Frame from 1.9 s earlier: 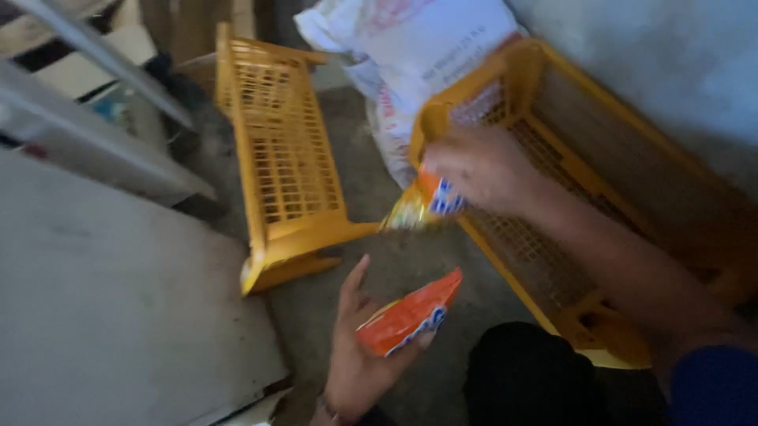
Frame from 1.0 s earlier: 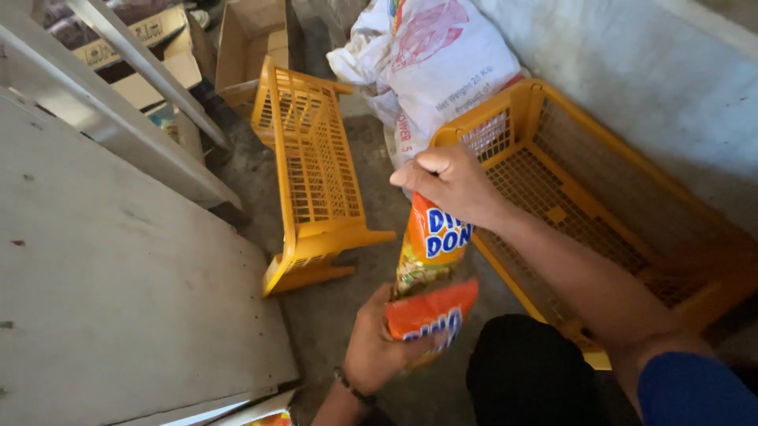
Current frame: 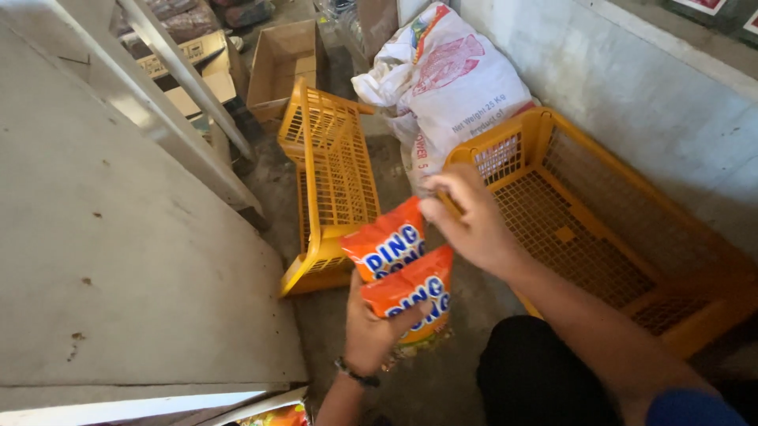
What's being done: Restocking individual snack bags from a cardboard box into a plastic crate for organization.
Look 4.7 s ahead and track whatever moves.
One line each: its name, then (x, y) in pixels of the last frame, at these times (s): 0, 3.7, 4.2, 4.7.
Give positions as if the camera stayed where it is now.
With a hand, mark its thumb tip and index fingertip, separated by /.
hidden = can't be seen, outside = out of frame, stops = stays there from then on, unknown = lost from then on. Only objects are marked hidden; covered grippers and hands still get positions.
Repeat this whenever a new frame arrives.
orange Ding Dong snack bag: (412, 302) hidden (366, 280) (411, 244)
orange Ding Dong snack bag: (388, 246) (525, 158) stops
right hand: (418, 216)/(425, 196) (491, 194)/(499, 179) (379, 331)/(389, 265) (408, 285)/(421, 223)

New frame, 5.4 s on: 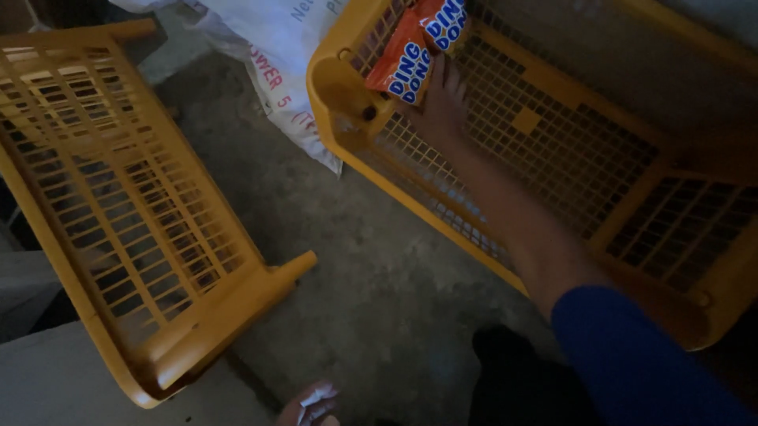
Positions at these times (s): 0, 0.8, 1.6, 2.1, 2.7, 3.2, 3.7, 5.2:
left hand: (310, 391)/(320, 382) (349, 415)/(342, 389) outside outside outside outside outside outside
right hand: (397, 104)/(438, 50) (395, 102)/(390, 52) (346, 264)/(335, 231) outside outside outside outside outside

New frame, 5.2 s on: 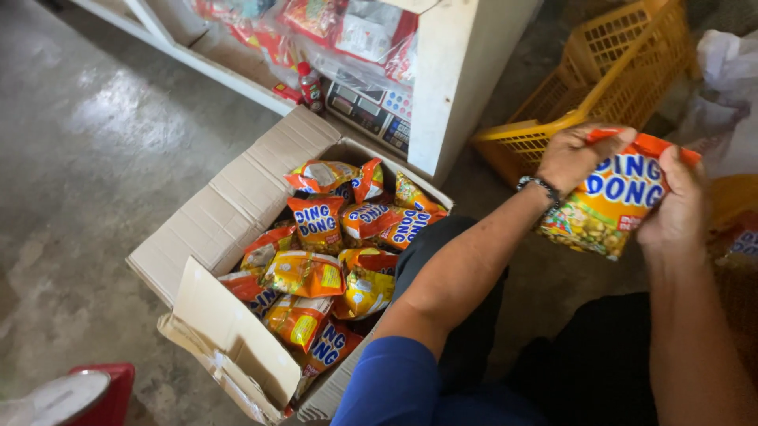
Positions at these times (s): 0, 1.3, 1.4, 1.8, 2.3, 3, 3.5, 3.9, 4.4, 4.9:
orange Ding Dong snack bag: (614, 193) (627, 169) (632, 169) (649, 173) (629, 146) (603, 134) (588, 115) (584, 109) (578, 113) (579, 125)
left hand: (630, 138)/(631, 141) (653, 166)/(653, 138) (652, 196)/(652, 156) (624, 160)/(631, 167) (627, 163)/(627, 147) (590, 117)/(605, 113) (605, 125)/(595, 105) (596, 114)/(588, 97) (595, 115)/(586, 100) (591, 114)/(597, 99)
right hand: (671, 152)/(657, 155) (693, 138)/(670, 139) (705, 136)/(678, 137) (751, 141)/(720, 137) (696, 143)/(689, 127) (654, 153)/(646, 134) (623, 170)/(636, 143) (642, 162)/(632, 159) (647, 159)/(640, 161) (631, 163)/(634, 166)

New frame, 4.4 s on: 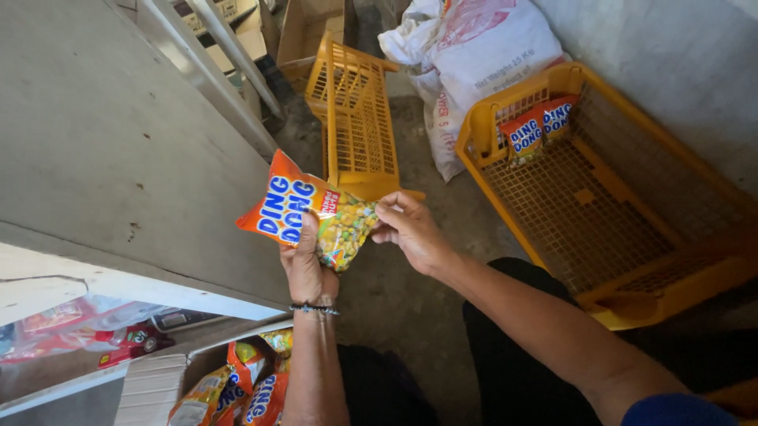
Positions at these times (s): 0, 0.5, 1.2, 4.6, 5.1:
orange Ding Dong snack bag: (308, 213) (322, 214) (341, 209) (499, 169) (508, 161)
left hand: (307, 218)/(301, 205) (303, 220)/(308, 199) (339, 217)/(337, 197) unknown
right hand: (379, 209)/(379, 211) (384, 208)/(388, 207) (352, 268)/(375, 189) (534, 165)/(547, 159) (480, 170)/(485, 163)

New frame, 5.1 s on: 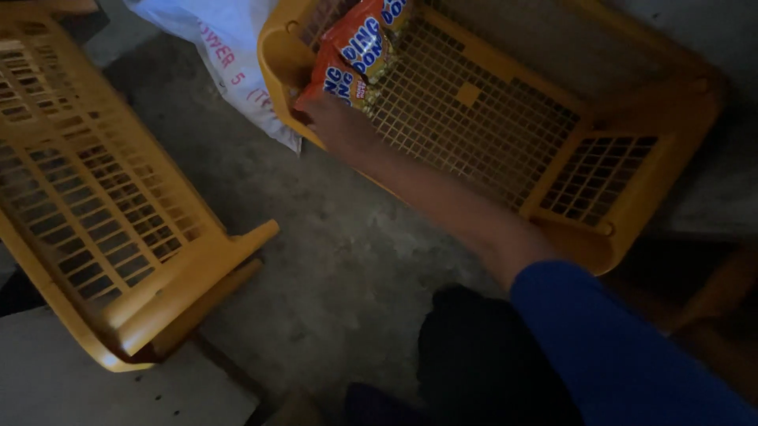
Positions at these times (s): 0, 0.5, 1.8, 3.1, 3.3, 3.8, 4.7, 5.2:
orange Ding Dong snack bag: (338, 85) (325, 85) (345, 107) (340, 113) (337, 113) (315, 115) stops
right hand: (309, 124)/(308, 109) (364, 102)/(370, 109) (369, 151)/(366, 151) (391, 128)/(386, 113) (399, 108)/(394, 96) (384, 33)/(380, 22) outside outside/(319, 423)

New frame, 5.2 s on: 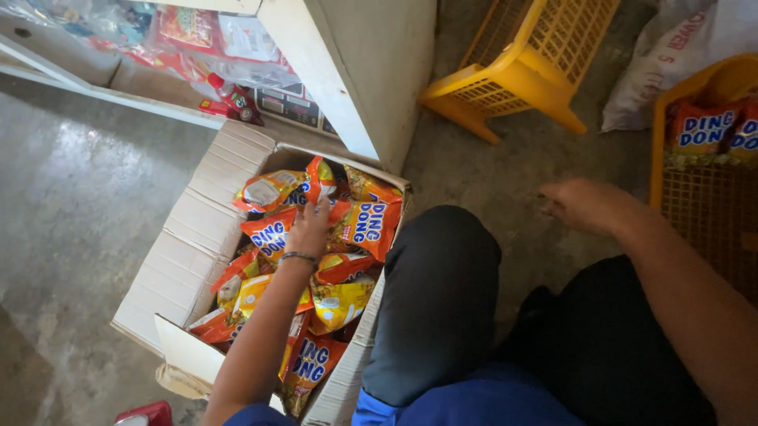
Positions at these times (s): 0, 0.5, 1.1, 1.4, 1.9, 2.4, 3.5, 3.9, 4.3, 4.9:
orange Ding Dong snack bag: (328, 220) (384, 160) (644, 107) (655, 100) (664, 99) (646, 113) (661, 44) (610, 29) (597, 32) (635, 69)
left hand: (321, 227)/(324, 197) (364, 173)/(357, 119) (621, 66)/(614, 71) (605, 51)/(631, 55) (635, 67)/(626, 63) (617, 79)/(617, 97) (562, 74)/(636, 23) (577, 26)/outside (552, 20)/(574, 3) (613, 64)/(615, 27)
right hand: (550, 212)/(545, 206) (559, 175)/(544, 152) (756, 95)/(725, 82) (753, 95)/(744, 92) outside/(747, 96) (757, 91)/(724, 104) outside/(726, 68) (670, 96)/(648, 87) (648, 106)/(626, 104) (634, 121)/(670, 61)

